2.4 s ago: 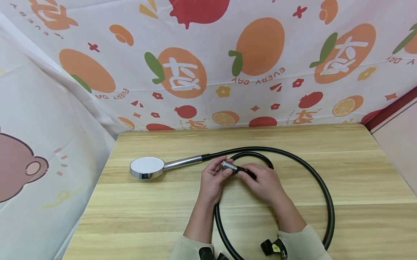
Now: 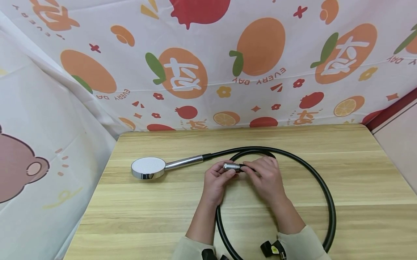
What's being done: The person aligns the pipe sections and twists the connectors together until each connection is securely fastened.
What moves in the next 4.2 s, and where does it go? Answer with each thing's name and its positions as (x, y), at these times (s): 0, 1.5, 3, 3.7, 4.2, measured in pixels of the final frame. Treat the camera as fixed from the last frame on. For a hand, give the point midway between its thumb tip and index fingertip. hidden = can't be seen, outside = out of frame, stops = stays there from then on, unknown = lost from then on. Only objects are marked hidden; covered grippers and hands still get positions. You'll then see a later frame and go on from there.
silver metal valve connector: (231, 167) (234, 167) (231, 166) (236, 172) (238, 173)
black shower hose: (248, 168) (252, 171) (248, 169) (254, 173) (256, 173)
left hand: (223, 167) (227, 168) (223, 167) (231, 174) (233, 175)

